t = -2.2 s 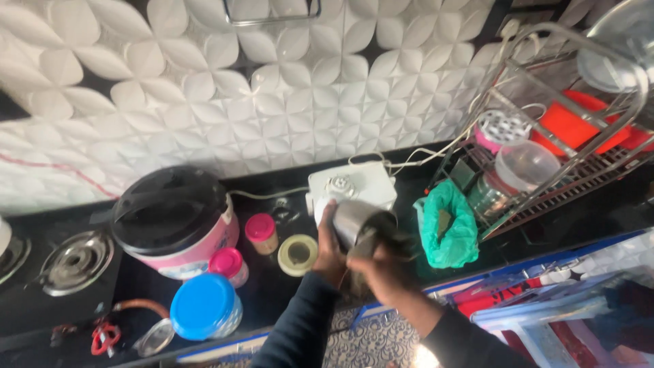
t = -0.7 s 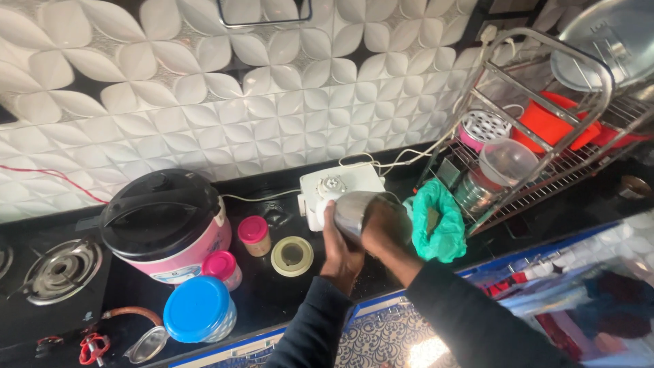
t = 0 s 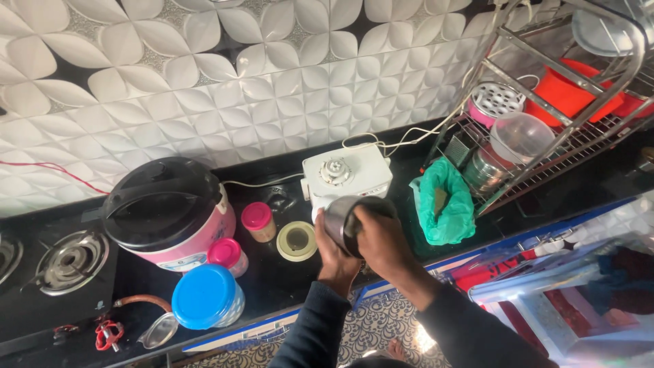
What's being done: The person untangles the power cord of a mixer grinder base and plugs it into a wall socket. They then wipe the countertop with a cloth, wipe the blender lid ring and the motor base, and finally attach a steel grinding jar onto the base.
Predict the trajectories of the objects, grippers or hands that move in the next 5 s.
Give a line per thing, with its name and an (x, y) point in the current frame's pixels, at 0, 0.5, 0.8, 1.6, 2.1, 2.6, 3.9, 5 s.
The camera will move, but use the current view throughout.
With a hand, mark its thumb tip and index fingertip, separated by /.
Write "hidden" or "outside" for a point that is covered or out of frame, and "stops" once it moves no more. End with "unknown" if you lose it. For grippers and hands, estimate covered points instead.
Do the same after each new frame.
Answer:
steel grinding jar with white base: (349, 222) (354, 197) (365, 195) (382, 196) (373, 203) (366, 199) (363, 193) (365, 179)
olive-grey wiping cloth: (372, 210) (391, 213) (410, 208) (439, 199) (416, 200) (415, 197) (404, 177) (388, 178)
left hand: (318, 208)/(349, 197) (329, 189)/(360, 176) (336, 189)/(369, 177) (362, 181)/(394, 177) (377, 200)/(378, 181) (354, 191)/(376, 184) (333, 181)/(360, 176) (339, 162)/(370, 153)
right hand: (362, 226)/(356, 218) (411, 200)/(397, 189) (371, 205)/(373, 197) (392, 217)/(392, 216) (382, 218)/(384, 220) (374, 214)/(375, 218) (389, 223)/(387, 216) (405, 208)/(390, 198)

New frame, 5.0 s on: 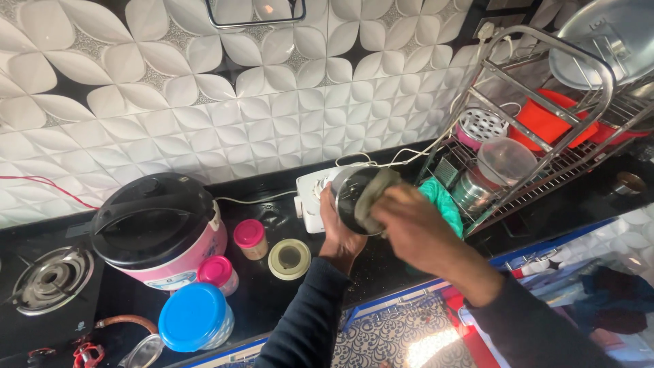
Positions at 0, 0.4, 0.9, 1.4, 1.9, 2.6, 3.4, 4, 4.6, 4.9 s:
steel grinding jar with white base: (354, 198) (347, 217) (375, 208) (371, 227) (347, 211) (329, 227) (325, 273) outside outside (93, 352)
olive-grey wiping cloth: (376, 197) (362, 238) (396, 232) (406, 172) (361, 217) (355, 201) (365, 255) (321, 328) (129, 347) (135, 330)
left hand: (329, 182)/(359, 173) (314, 206)/(337, 200) (351, 230)/(339, 222) (366, 208)/(366, 192) (349, 202)/(329, 192) (319, 219)/(309, 197) (343, 318)/(301, 243) outside/(230, 328) outside (13, 354)/(87, 319)
right hand: (392, 227)/(378, 217) (348, 248)/(348, 235) (397, 191)/(398, 199) (387, 172)/(389, 179) (362, 214)/(369, 194) (345, 203)/(352, 194) (379, 254)/(361, 241) (331, 350)/(319, 312) outside/(124, 329) (120, 348)/(133, 317)

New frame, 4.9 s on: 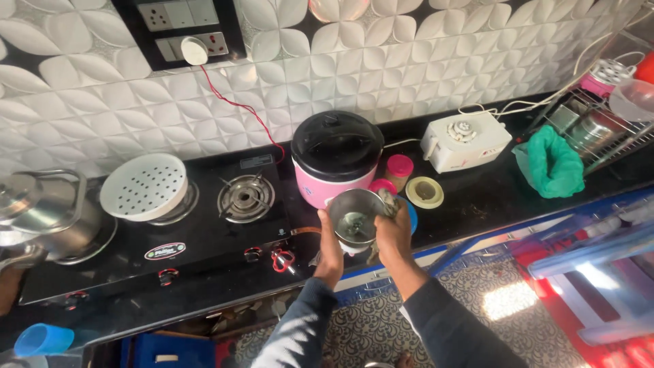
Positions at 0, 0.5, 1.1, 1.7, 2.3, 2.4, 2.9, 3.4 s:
steel grinding jar with white base: (357, 220) (379, 223) (362, 209) (374, 196) (516, 215) (541, 220) (636, 202) outside
olive-grey wiping cloth: (386, 205) (409, 210) (390, 195) (404, 203) (525, 163) (534, 177) (581, 250) outside
left hand: (317, 210)/(336, 200) (347, 210)/(363, 211) (349, 217)/(351, 200) (384, 216)/(375, 205) (508, 153)/(488, 190) (519, 146)/(520, 176) (646, 179)/(606, 184) (615, 163)/(612, 192)
right hand: (376, 218)/(381, 198) (398, 220)/(407, 202) (380, 204)/(388, 194) (393, 187)/(397, 177) (551, 160)/(521, 162) (568, 179)/(538, 176) (611, 224)/(586, 216) outside

